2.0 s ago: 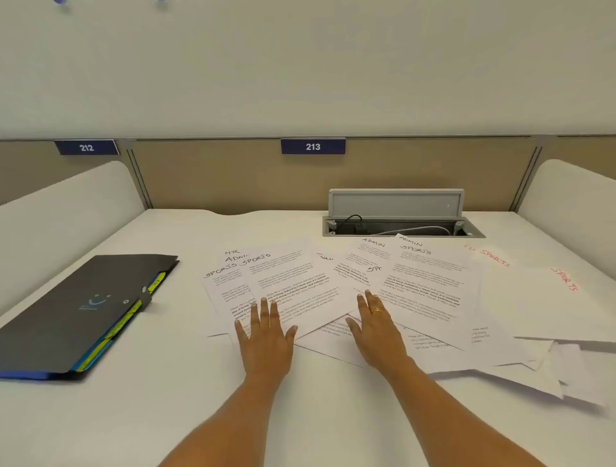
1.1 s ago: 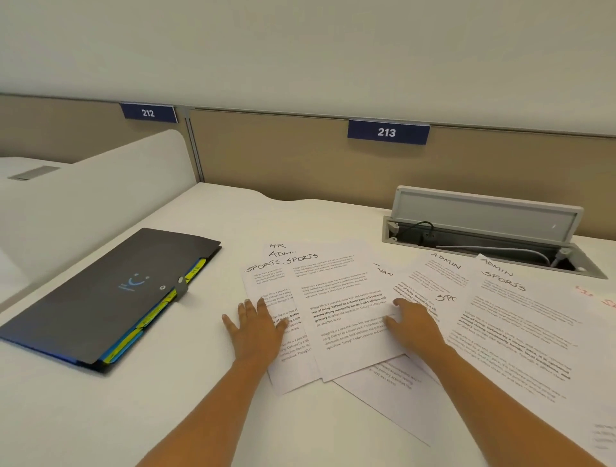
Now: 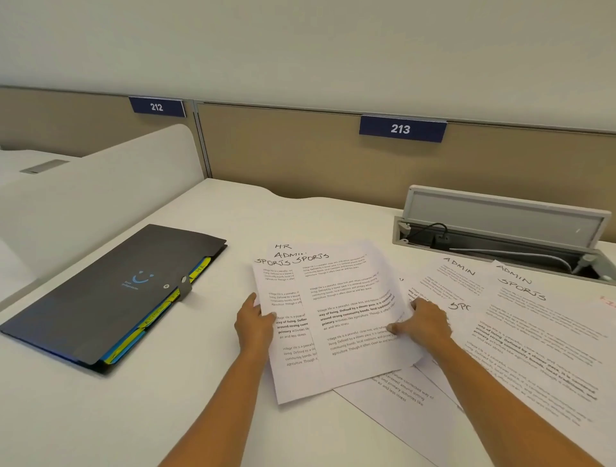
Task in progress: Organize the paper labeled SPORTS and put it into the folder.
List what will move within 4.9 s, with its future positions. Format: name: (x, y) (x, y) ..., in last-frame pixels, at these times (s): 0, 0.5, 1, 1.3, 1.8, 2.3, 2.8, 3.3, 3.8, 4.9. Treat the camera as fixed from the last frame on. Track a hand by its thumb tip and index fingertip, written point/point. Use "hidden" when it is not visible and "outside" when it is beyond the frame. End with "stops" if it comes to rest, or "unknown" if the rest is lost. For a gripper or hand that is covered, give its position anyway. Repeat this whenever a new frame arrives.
stack of SPORTS papers: (332, 318) (347, 303) (366, 314) (377, 316) (394, 328) (404, 330) (418, 335) (409, 345) (417, 330) (459, 325)
printed SPORTS sheet: (464, 327) (464, 327) (464, 327) (464, 327) (500, 403) (499, 400) (412, 308) (393, 329) (397, 313) (422, 296)
printed SPORTS sheet: (541, 356) (541, 356) (541, 356) (541, 356) (541, 356) (541, 356) (541, 356) (537, 408) (527, 405) (589, 306)
left hand: (273, 315)/(257, 293) (284, 302)/(281, 281) (328, 317)/(322, 299) (333, 325)/(330, 296) (343, 331)/(342, 302) (354, 331)/(351, 301) (370, 323)/(372, 305) (357, 331)/(356, 296) (359, 326)/(354, 287) (404, 330)/(394, 287)
right hand: (385, 327)/(411, 307) (399, 318)/(400, 317) (403, 339)/(407, 319) (451, 348)/(459, 332) (465, 385)/(478, 351) (515, 358)/(505, 362) (422, 376)/(411, 366) (544, 375)/(536, 355) (560, 398)/outside outside

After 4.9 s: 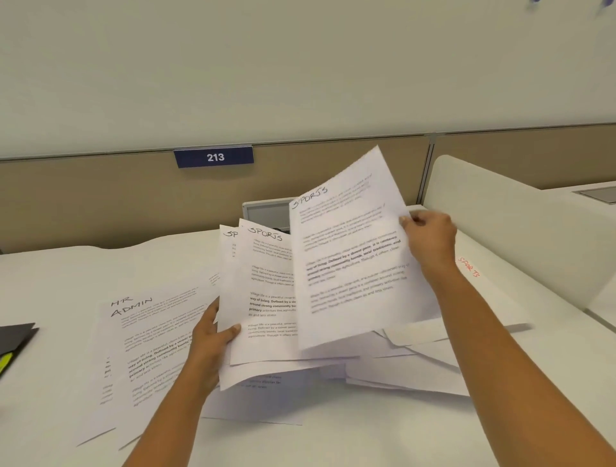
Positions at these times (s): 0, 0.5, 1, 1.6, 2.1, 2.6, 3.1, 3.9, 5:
stack of SPORTS papers: (274, 303) (307, 301) (323, 308) (296, 296) (303, 297) (302, 297) (321, 291) (312, 295) (316, 296)
printed SPORTS sheet: (361, 255) (319, 302) (331, 309) (303, 296) (312, 293) hidden hidden hidden hidden
blank sheet with red SPORTS label: (472, 299) (472, 299) (472, 299) (438, 297) (411, 285) (339, 285) (339, 282) (321, 288) (327, 287)
blank sheet with red SPORTS label: (410, 266) (410, 266) (410, 266) (410, 266) (410, 266) (410, 266) (410, 266) (423, 303) (415, 302)
left hand: (244, 328)/(230, 295) (258, 320)/(248, 290) (282, 321)/(281, 292) (258, 318)/(252, 289) (267, 316)/(261, 288) (266, 312)/(258, 285) (268, 309)/(264, 281) (272, 310)/(264, 286) (277, 310)/(269, 289)
right hand: (406, 214)/(404, 218) (355, 301)/(356, 299) (368, 299)/(368, 289) (379, 318)/(388, 312) (374, 292)/(370, 287) (342, 320)/(339, 322) (388, 288)/(375, 284) (401, 301)/(408, 294) (451, 311)/(464, 284)

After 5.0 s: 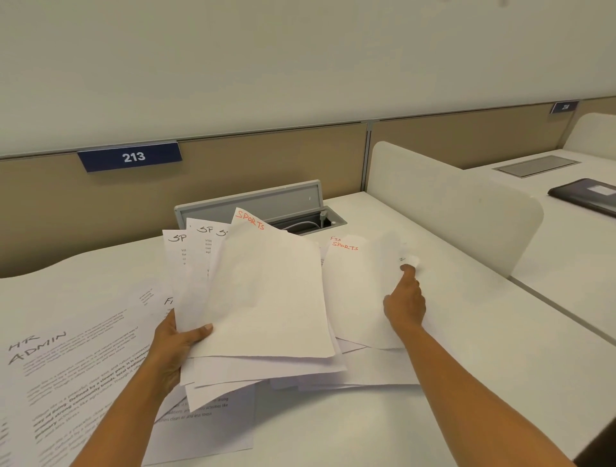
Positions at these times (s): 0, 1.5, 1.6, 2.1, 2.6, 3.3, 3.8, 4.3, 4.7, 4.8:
stack of SPORTS papers: (260, 303) (242, 302) (237, 296) (223, 282) (206, 270) (214, 290) (210, 290) (213, 292) (206, 279) (211, 289)
blank sheet with red SPORTS label: (364, 291) (255, 285) (252, 280) (232, 275) (207, 270) (215, 290) (210, 290) (213, 292) (207, 279) (212, 289)
left hand: (216, 325)/(206, 303) (164, 315)/(170, 302) (163, 302)/(166, 291) (162, 295)/(163, 277) (162, 285)/(158, 265) (170, 316)/(166, 293) (167, 314)/(164, 293) (180, 318)/(171, 304) (172, 293)/(162, 292) (179, 309)/(171, 300)
right hand: (396, 296)/(406, 269) (288, 296)/(286, 286) (287, 292)/(284, 281) (261, 288)/(263, 265) (241, 279)/(247, 256) (250, 288)/(256, 272) (242, 288)/(252, 273) (243, 296)/(252, 279) (238, 286)/(249, 274) (236, 299)/(248, 285)

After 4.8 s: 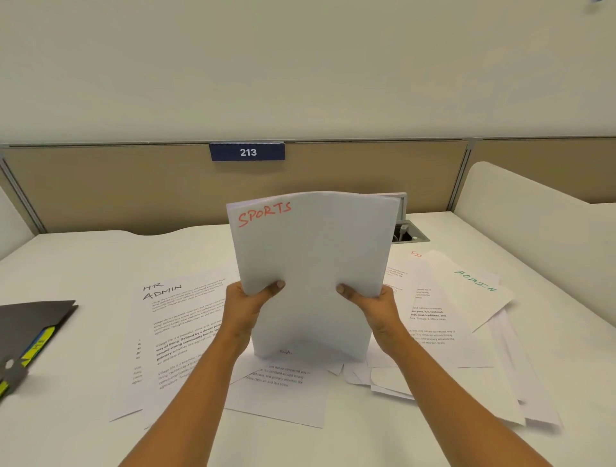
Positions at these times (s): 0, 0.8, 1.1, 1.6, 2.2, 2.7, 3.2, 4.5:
stack of SPORTS papers: (313, 274) (312, 277) (308, 274) (283, 318) (181, 351) (108, 377) (111, 372) (69, 378)
blank sheet with red SPORTS label: (313, 274) (312, 277) (308, 274) (283, 318) (181, 351) (108, 377) (111, 372) (69, 378)
dark gray expanding folder: (27, 334) (27, 334) (27, 334) (27, 334) (27, 334) (27, 334) outside outside
left hand: (288, 285)/(279, 276) (289, 292)/(279, 288) (277, 288)/(274, 290) (223, 325)/(222, 309) outside/(2, 407) outside outside outside
right hand: (332, 287)/(343, 278) (334, 296)/(344, 286) (344, 284)/(345, 277) (317, 307)/(313, 300) (218, 337)/(215, 328) (144, 362)/(146, 352) (141, 360)/(141, 350) (113, 360)/(108, 357)

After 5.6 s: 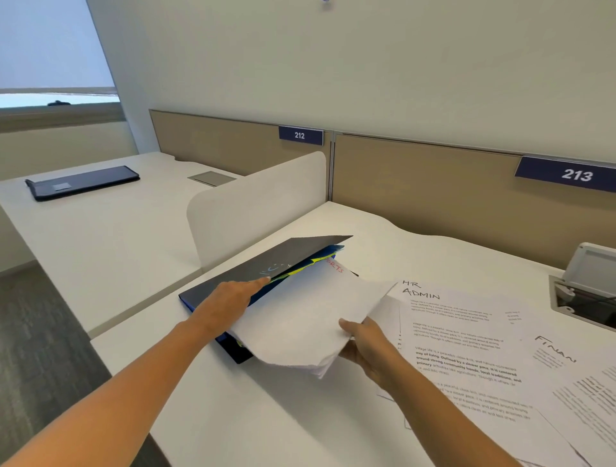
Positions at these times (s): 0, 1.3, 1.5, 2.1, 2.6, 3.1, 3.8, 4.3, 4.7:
stack of SPORTS papers: (303, 318) (296, 317) (294, 312) (283, 304) (287, 288) (280, 296) (288, 303) hidden hidden
blank sheet with red SPORTS label: (303, 318) (296, 317) (289, 305) (283, 304) (287, 288) (280, 296) hidden hidden hidden
dark gray expanding folder: (260, 279) (261, 276) (265, 275) (264, 275) (267, 271) (271, 279) (272, 288) stops
left hand: (245, 287)/(267, 263) (228, 316)/(258, 289) (221, 315)/(254, 300) (240, 278)/(259, 261) (232, 265)/(250, 247) (221, 299)/(251, 286) (233, 339)/(263, 304) (246, 354)/(270, 312) (250, 361)/(272, 320)
right hand: (337, 323)/(335, 314) (331, 332)/(315, 319) (321, 341)/(306, 313) (315, 341)/(304, 324) (312, 321)/(297, 316) (297, 308)/(284, 299) (292, 313)/(283, 302) (307, 315)/(314, 291) (312, 314)/(319, 299)

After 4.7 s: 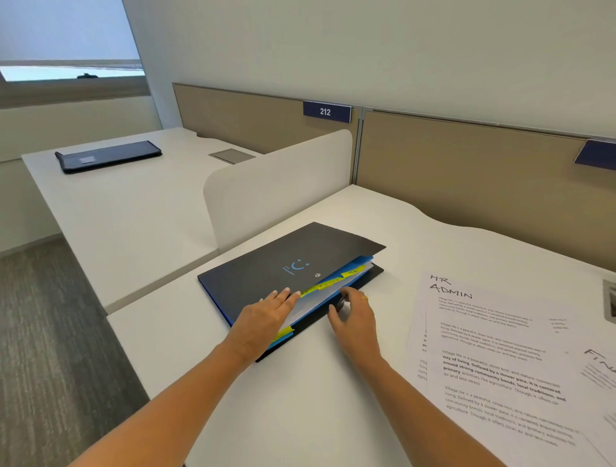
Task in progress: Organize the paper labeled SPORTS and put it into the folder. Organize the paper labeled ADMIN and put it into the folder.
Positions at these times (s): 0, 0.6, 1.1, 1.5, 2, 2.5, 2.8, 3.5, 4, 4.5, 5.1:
dark gray expanding folder: (291, 276) (288, 280) (302, 289) stops
printed ADMIN sheet: (496, 366) (496, 366) (496, 366) (496, 366) (496, 366) (495, 392) (515, 400) (505, 377) (538, 367) (538, 361) (586, 392)
left hand: (263, 349)/(287, 309) (287, 342)/(289, 327) (378, 356)/(376, 324) (455, 409)/(434, 367) (479, 405)/(437, 355) (482, 413)/(441, 355) (478, 414)/(460, 351) (463, 370)/(461, 325) (487, 368)/(483, 322) (488, 362)/(482, 317) (519, 356)/(523, 337)
right hand: (330, 306)/(338, 290) (329, 313)/(344, 287) (426, 358)/(425, 342) (540, 437)/(550, 411) (573, 459)/(605, 441) (569, 461)/(600, 444) (569, 459)/(599, 446) outside outside outside outside

